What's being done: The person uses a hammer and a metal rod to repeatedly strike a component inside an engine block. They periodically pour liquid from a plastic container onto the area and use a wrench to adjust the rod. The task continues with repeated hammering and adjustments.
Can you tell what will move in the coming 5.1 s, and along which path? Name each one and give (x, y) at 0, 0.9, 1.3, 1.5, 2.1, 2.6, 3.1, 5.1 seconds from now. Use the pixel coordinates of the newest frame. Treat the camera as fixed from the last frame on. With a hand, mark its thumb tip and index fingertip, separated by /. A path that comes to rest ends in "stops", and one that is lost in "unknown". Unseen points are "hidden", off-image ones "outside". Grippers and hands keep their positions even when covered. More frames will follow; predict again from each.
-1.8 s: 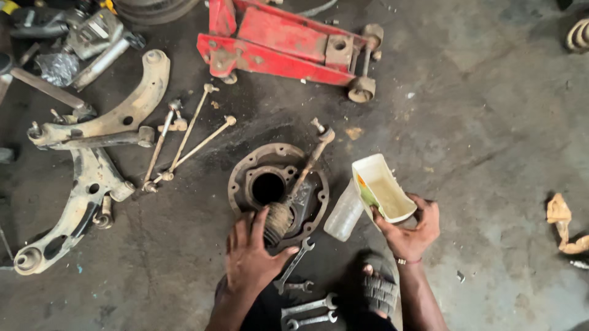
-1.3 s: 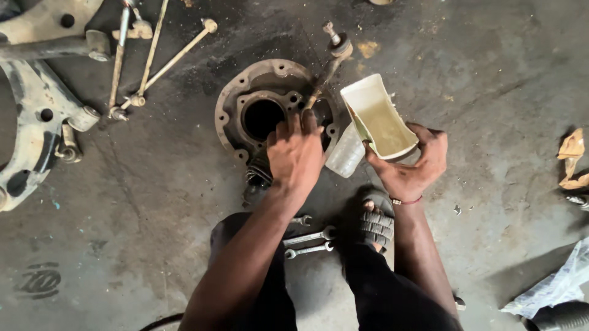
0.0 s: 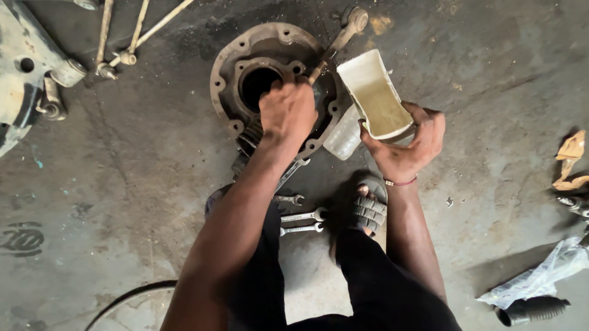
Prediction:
steering tie rod with ribbed rubber boot: (308, 85) (309, 82) (310, 82) (310, 81) (303, 83) (289, 93) (272, 80) (280, 84)
cut-open cream plastic container: (375, 97) (365, 90) (364, 89) (376, 93) (430, 151) (425, 183) (419, 186) (419, 186)
metal-handled sledge hammer: hidden hidden hidden hidden (434, 299) (434, 299) (434, 299) (345, 125)
left hand: (306, 110)/(301, 101) (306, 107)/(302, 100) (306, 106)/(301, 101) (305, 107)/(301, 101) (290, 98)/(286, 95) (297, 99)/(286, 78) (295, 82)/(271, 80) (314, 108)/(281, 63)
right hand: (362, 123)/(404, 107) (365, 113)/(402, 95) (370, 112)/(401, 92) (375, 116)/(423, 101) (419, 164)/(454, 165) (400, 198)/(442, 202) (387, 267)/(413, 270) (391, 107)/(352, 115)

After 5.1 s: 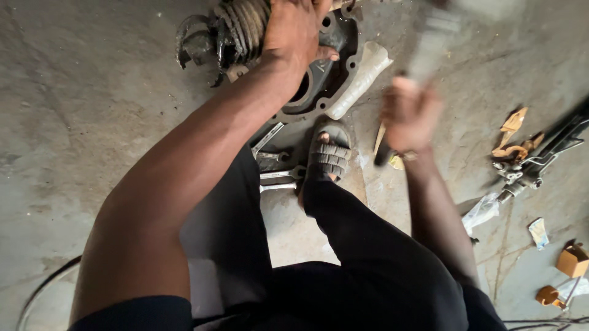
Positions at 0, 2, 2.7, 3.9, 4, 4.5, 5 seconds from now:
steering tie rod with ribbed rubber boot: (299, 18) (287, 16) (300, 41) (402, 63) (389, 94) (253, 119) (260, 125)
metal-handled sledge hammer: (419, 69) (369, 165) (378, 179) stops
left hand: (334, 53)/outside (296, 7)/(296, 10) (303, 64)/(285, 32) (340, 62)/(391, 57) (339, 80)/(386, 75) (231, 112)/(206, 85) (238, 141)/(232, 116)
right hand: (442, 57)/(402, 61) (362, 173)/(366, 179) (392, 119)/(419, 101) (414, 137)/(401, 145) (405, 145)/(395, 147) (332, 143)/(337, 137) (333, 122)/(345, 105)

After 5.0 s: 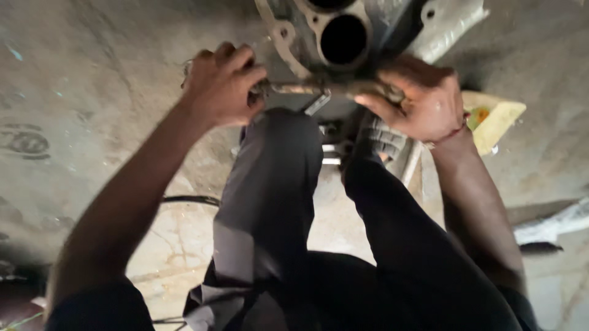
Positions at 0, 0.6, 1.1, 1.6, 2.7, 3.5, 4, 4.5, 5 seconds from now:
steering tie rod with ribbed rubber boot: (281, 88) (283, 89) (297, 104) (294, 92) (301, 64) (296, 62) (294, 57) (299, 59) (300, 59)
metal-handled sledge hammer: (411, 165) (411, 165) (411, 165) (404, 162) (351, 101) (386, 100) (347, 81) (335, 85) (338, 98)
left hand: (259, 104)/(256, 75) (284, 107)/(263, 95) (301, 112)/(278, 123) (298, 81)/(282, 102) (300, 65)/(293, 71) (304, 63)/(293, 72) (304, 64)/(289, 76) (296, 78)/(295, 82) (299, 75)/(292, 81)
right hand: (361, 95)/(380, 76) (375, 95)/(430, 52) (404, 183)/(423, 175) (401, 175)/(409, 179) (392, 99)/(389, 121) (423, 125)/(410, 135) (385, 98)/(387, 122) (358, 100)/(368, 116) (355, 111)/(372, 129)

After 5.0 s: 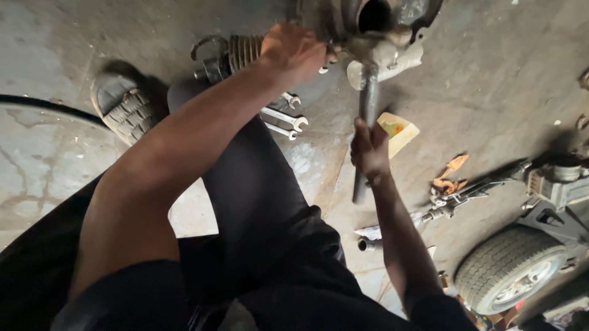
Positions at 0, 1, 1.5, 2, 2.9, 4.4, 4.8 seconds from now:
cut-open cream plastic container: (398, 134) (398, 134) (398, 133) (397, 131) (388, 85) (358, 138) (358, 138)
metal-handled sledge hammer: (368, 106) (318, 174) (318, 174) (318, 174) (318, 174) (320, 168) (424, 163)
left hand: (312, 64)/(298, 65) (310, 66)/(300, 62) (307, 57)/(300, 57) (301, 56)/(313, 29) (317, 57)/(318, 49) (304, 56)/(307, 52) (317, 59)/(318, 55)
right hand: (364, 121)/(365, 139) (325, 176)/(333, 173) (377, 148)/(399, 161) (385, 144)/(406, 146) (392, 116)/(420, 87) (313, 173)/(321, 176) (397, 178)/(390, 184)

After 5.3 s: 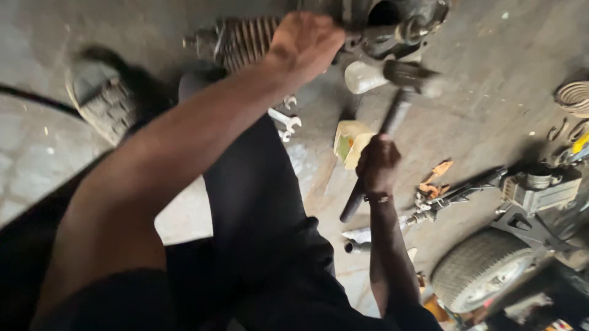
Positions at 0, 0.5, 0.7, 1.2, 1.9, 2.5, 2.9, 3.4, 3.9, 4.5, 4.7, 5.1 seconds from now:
metal-handled sledge hammer: (388, 127) (380, 109) (398, 121) (378, 118) (383, 115) (431, 134) (502, 195) (389, 131) (429, 134) (381, 145) (383, 135) (406, 110)
left hand: (319, 54)/(316, 50) (331, 55)/(328, 55) (324, 58)/(323, 55) (319, 54)/(322, 51) (325, 46)/(323, 48) (322, 52)/(320, 52) (314, 49)/(312, 48) (316, 50)/(310, 57) (315, 24)/(312, 29) (313, 44)/(310, 44) stops
right hand: (382, 137)/(372, 148) (391, 121)/(382, 131) (396, 138)/(382, 151) (379, 125)/(368, 140) (385, 130)/(373, 141) (411, 143)/(395, 150) (486, 181)/(445, 168) (393, 135)/(376, 150) (380, 142)/(380, 136) (385, 150)/(365, 163) (384, 147)/(363, 160) (394, 122)/(375, 130)

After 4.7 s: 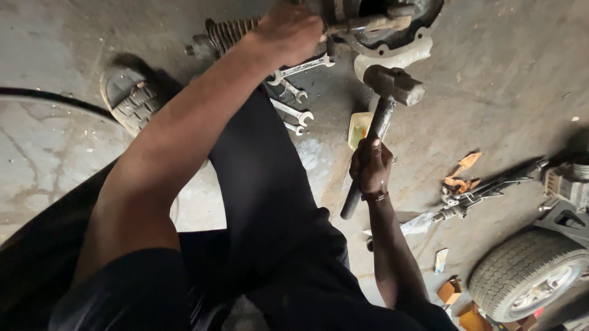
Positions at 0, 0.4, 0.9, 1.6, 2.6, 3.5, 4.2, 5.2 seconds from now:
steering tie rod with ribbed rubber boot: (313, 31) (313, 35) (310, 32) (310, 40) (308, 28) (308, 31) (301, 39) (297, 11)
metal-handled sledge hammer: (378, 127) (395, 99) (478, 154) (445, 103) (474, 146) (524, 175) (426, 102) (341, 123)
left hand: (305, 42)/(303, 42) (303, 40)/(300, 42) (301, 42)/(298, 46) (303, 44)/(300, 45) (305, 36)/(300, 36) (304, 35)/(301, 32) (299, 42)/(296, 41) (304, 5)/(285, 5)
right hand: (381, 140)/(361, 154) (388, 112)/(370, 122) (455, 154)/(436, 146) (438, 127)/(410, 132) (464, 145)/(430, 150) (520, 186)/(476, 161) (421, 121)/(399, 124) (330, 139)/(336, 126)

